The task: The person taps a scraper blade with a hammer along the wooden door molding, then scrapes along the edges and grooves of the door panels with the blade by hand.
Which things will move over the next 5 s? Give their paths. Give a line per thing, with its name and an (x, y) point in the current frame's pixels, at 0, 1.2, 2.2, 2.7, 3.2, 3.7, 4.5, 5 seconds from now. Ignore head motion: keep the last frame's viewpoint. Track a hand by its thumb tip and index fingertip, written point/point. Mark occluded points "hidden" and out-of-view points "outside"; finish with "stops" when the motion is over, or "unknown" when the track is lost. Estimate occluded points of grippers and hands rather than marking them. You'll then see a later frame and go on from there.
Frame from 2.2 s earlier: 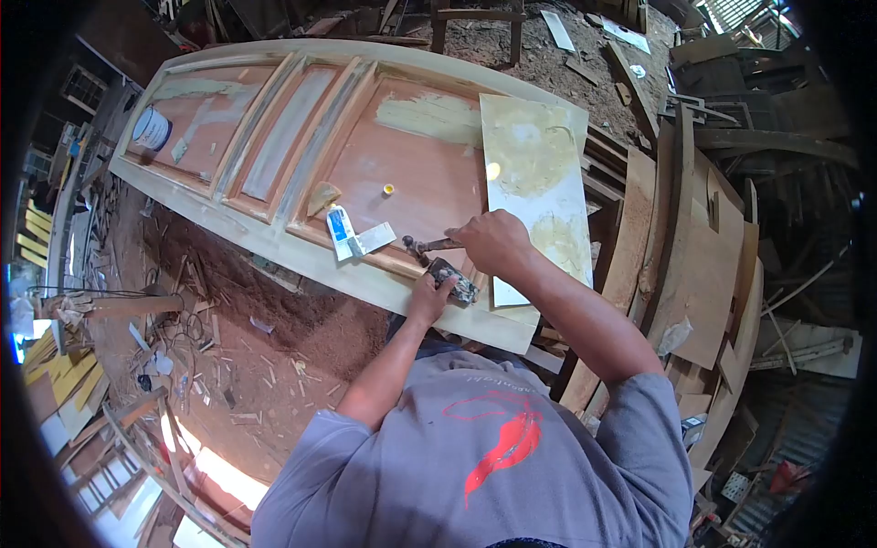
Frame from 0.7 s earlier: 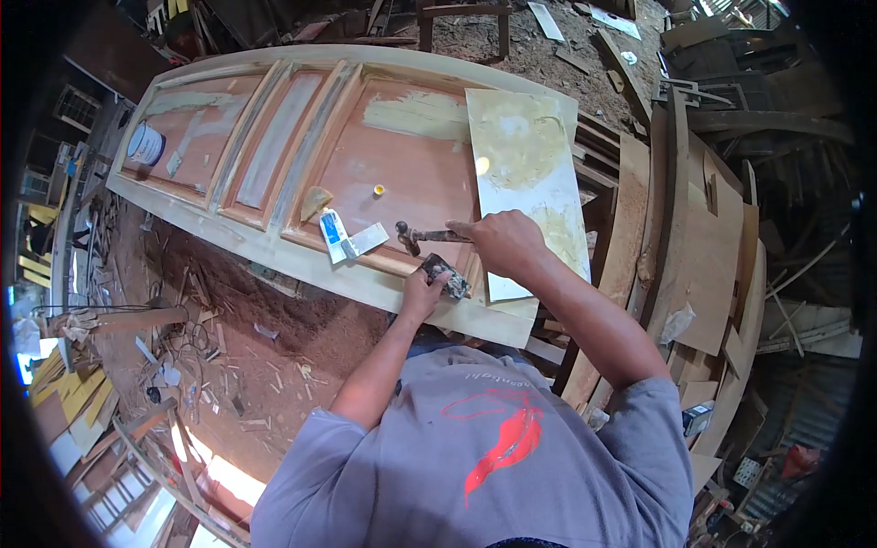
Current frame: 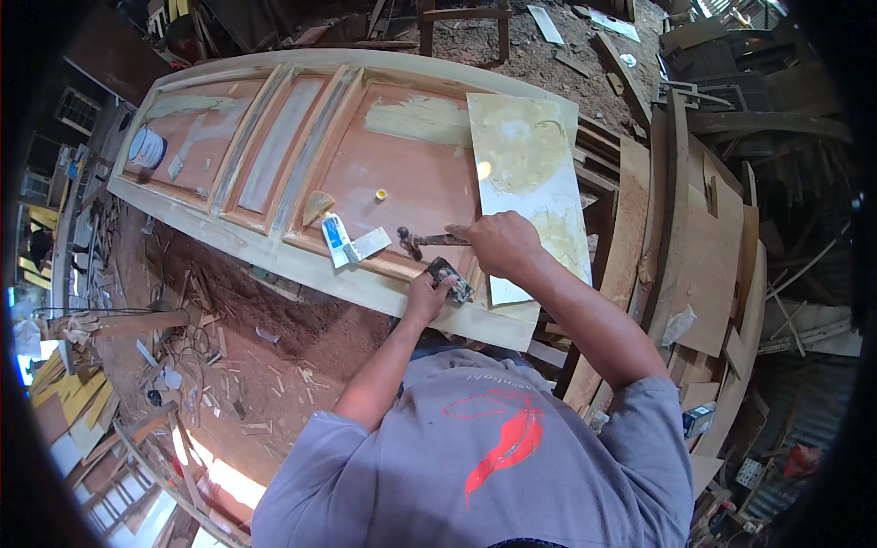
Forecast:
ball-peen hammer: (433, 240) (449, 246) (460, 251) (483, 230) (499, 232) (510, 234) (519, 232) (496, 230)
black-handled scraper blade: (449, 279) (452, 282) (457, 284) (431, 289) (458, 288) (451, 290) (455, 279) (446, 280)
left hand: (454, 277)/(450, 281) (458, 279)/(454, 282) (464, 282)/(457, 284) (436, 286)/(430, 287) (479, 298)/(453, 284) (466, 295)/(447, 287) (458, 275)/(455, 271) (445, 269)/(441, 271)
right hand: (483, 245)/(463, 237) (495, 250)/(477, 243) (508, 256)/(488, 250) (527, 255)/(509, 227) (537, 265)/(525, 232) (545, 267)/(535, 235) (551, 269)/(544, 235) (532, 260)/(521, 230)

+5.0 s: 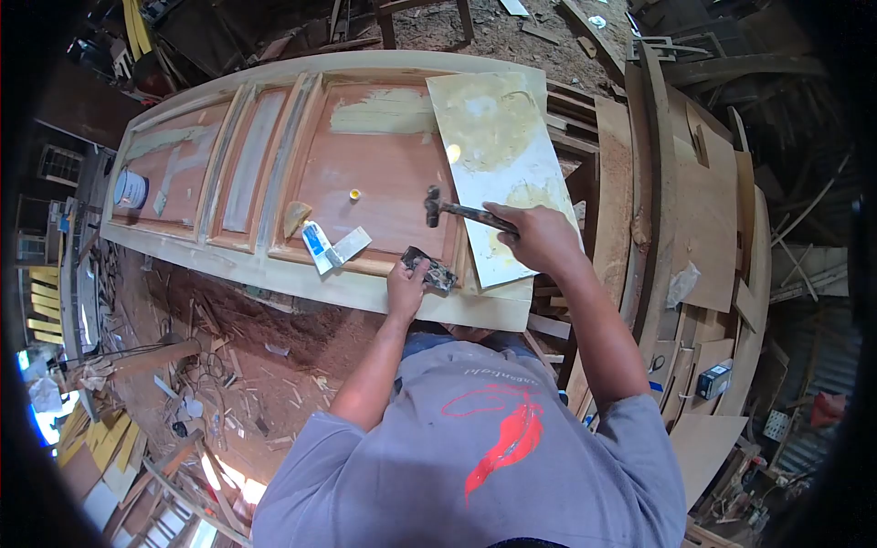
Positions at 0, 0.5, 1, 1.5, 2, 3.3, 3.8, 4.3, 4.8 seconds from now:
ball-peen hammer: (465, 212) (394, 235) (395, 231) (407, 236) (405, 219) (414, 227) (427, 228) (437, 235) (507, 213)
black-handled scraper blade: (429, 270) (430, 269) (431, 269) (434, 269) (429, 267) (436, 268) (437, 269) (442, 272) (461, 308)
left hand: (426, 259)/(423, 261) (428, 263)/(423, 262) (429, 260)/(423, 263) (433, 261)/(428, 266) (425, 259)/(423, 262) (438, 261)/(432, 262) (437, 262)/(433, 262) (445, 265)/(441, 265) (451, 317)/(460, 288)
right hand: (507, 237)/(491, 208) (439, 233)/(417, 226) (428, 226)/(432, 231) (442, 227)/(427, 226) (458, 219)/(427, 210) (450, 224)/(446, 226) (479, 233)/(447, 217) (489, 238)/(461, 228) (529, 252)/(531, 220)

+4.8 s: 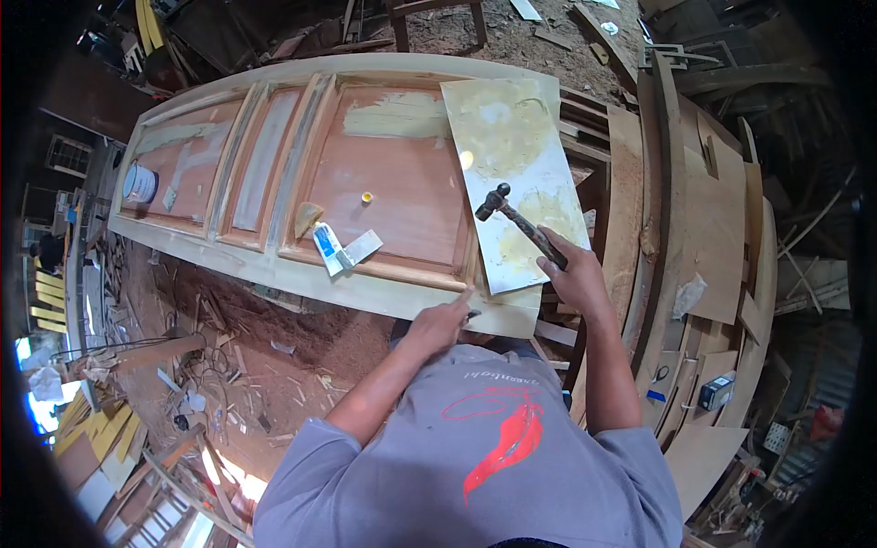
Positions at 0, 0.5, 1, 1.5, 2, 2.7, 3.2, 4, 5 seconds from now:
ball-peen hammer: (519, 222) (518, 240) (495, 242) (445, 231) (358, 219) (355, 238) (353, 240) (335, 241) (340, 257)
black-handled scraper blade: (470, 314) (470, 308) (465, 304) (311, 274) (271, 266) (296, 236) (293, 245) (291, 244) hidden
left hand: (460, 323)/(470, 294) (459, 321)/(458, 312) (456, 321)/(459, 306) (313, 282)/(301, 269) (271, 274)/(268, 270) (294, 254)/(299, 242) (305, 242)/(303, 229) (305, 235)/(296, 206) unknown
right hand: (540, 262)/(542, 230) (535, 279)/(538, 246) (516, 283)/(519, 251) (466, 270)/(466, 240) (358, 258)/(375, 236) (346, 280)/(366, 260) (345, 282)/(364, 261) (327, 277)/(346, 262) (331, 287)/(349, 275)

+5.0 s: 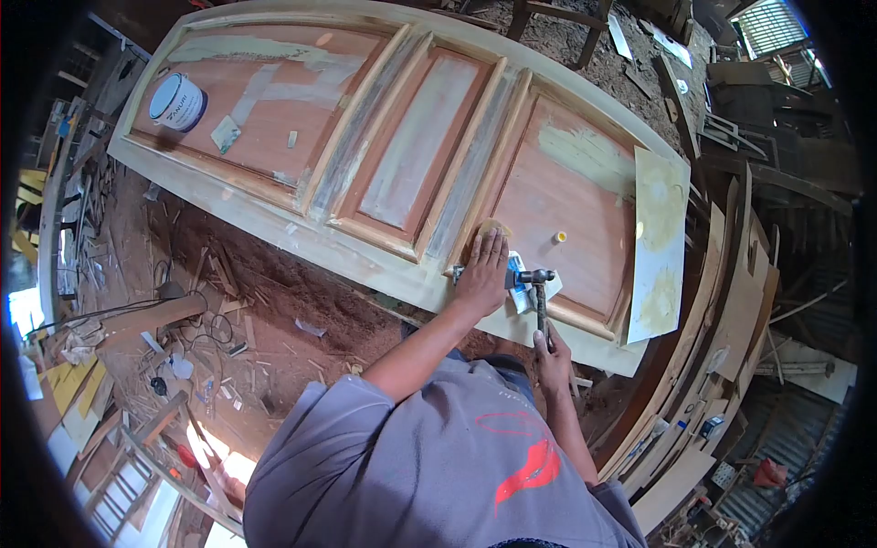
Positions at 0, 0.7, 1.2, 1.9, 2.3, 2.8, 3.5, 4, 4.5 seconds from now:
ball-peen hammer: (540, 299) (545, 292) (537, 295) (538, 304) (533, 306) (533, 311) (532, 309) (555, 321) (536, 311)
right hand: (534, 332)/(542, 318) (541, 329)/(545, 314) (533, 330)/(541, 318) (524, 339)/(536, 329) (520, 340)/(534, 329) (519, 345)/(535, 333) (516, 342)/(532, 330) (536, 352)/(552, 342) (518, 344)/(534, 335)

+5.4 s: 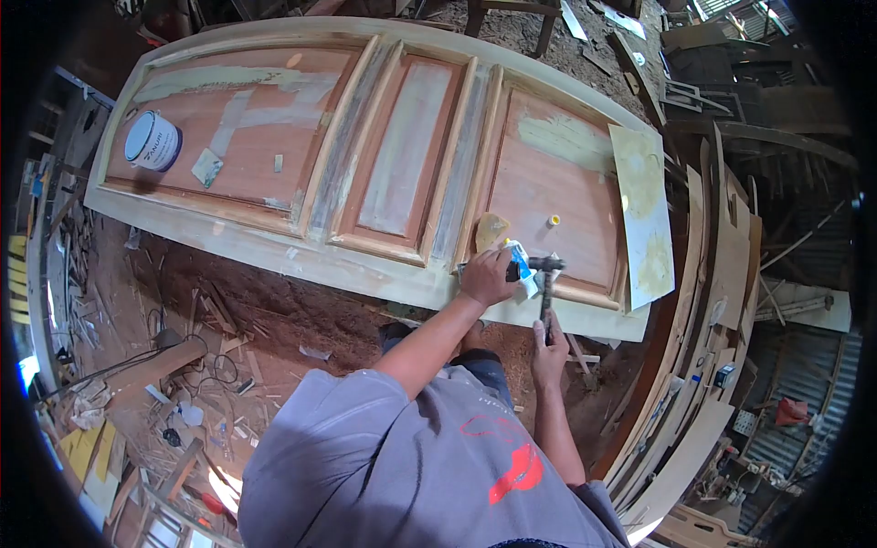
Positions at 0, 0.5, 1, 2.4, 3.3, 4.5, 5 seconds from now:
ball-peen hammer: (547, 289) (542, 291) (543, 290) (537, 295) (545, 313) (550, 298) (549, 299)
black-handled scraper blade: (488, 271) (487, 271) (488, 270) (489, 274) (450, 309) (492, 272) (492, 274)
left hand: (521, 277)/(509, 251) (514, 277)/(507, 255) (519, 277)/(509, 248) (504, 272)/(499, 265) (460, 316)/(451, 271) (522, 283)/(509, 269) (518, 284)/(508, 269)
right hand: (536, 323)/(547, 310) (537, 324)/(549, 311) (538, 323)/(549, 310) (527, 329)/(540, 314) (534, 344)/(546, 331) (539, 328)/(548, 316) (538, 329)/(547, 318)

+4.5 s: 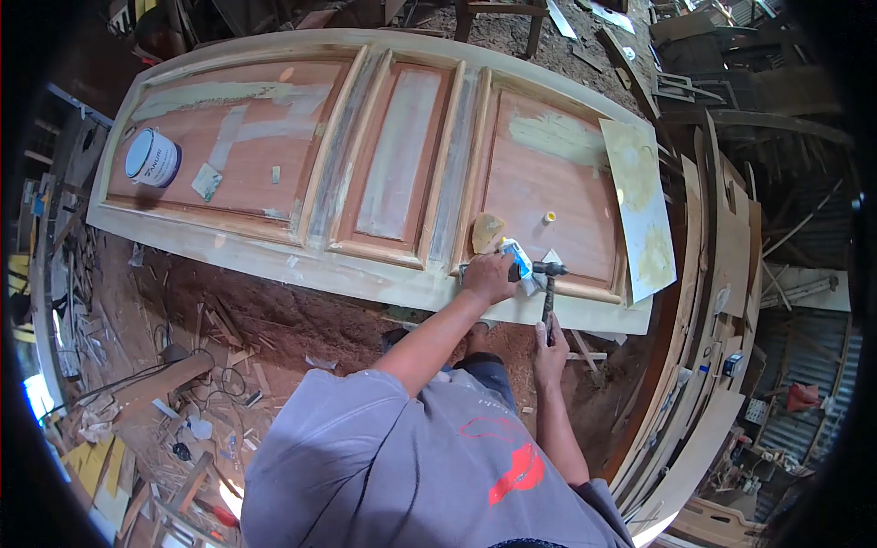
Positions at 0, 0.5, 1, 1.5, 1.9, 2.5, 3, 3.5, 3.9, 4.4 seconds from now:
ball-peen hammer: (550, 293) (548, 295) (555, 291) (551, 287) (543, 285) (548, 282) (539, 282) (539, 279) stops
left hand: (521, 280)/(507, 267) (517, 281)/(505, 267) (514, 274)/(504, 259) (519, 271)/(509, 249) (516, 269)/(508, 247) (515, 268)/(507, 245) (510, 265)/(505, 247) (508, 263)/(500, 251) (508, 260)/(498, 252) (501, 258)/(488, 254)
right hand: (539, 324)/(549, 312) (538, 325)/(548, 314) (543, 323)/(551, 312) (543, 319)/(553, 307) (538, 318)/(546, 307) (537, 316)/(549, 303) (534, 318)/(545, 303) (536, 314)/(548, 297) (534, 311)/(547, 293) (534, 308)/(548, 290)

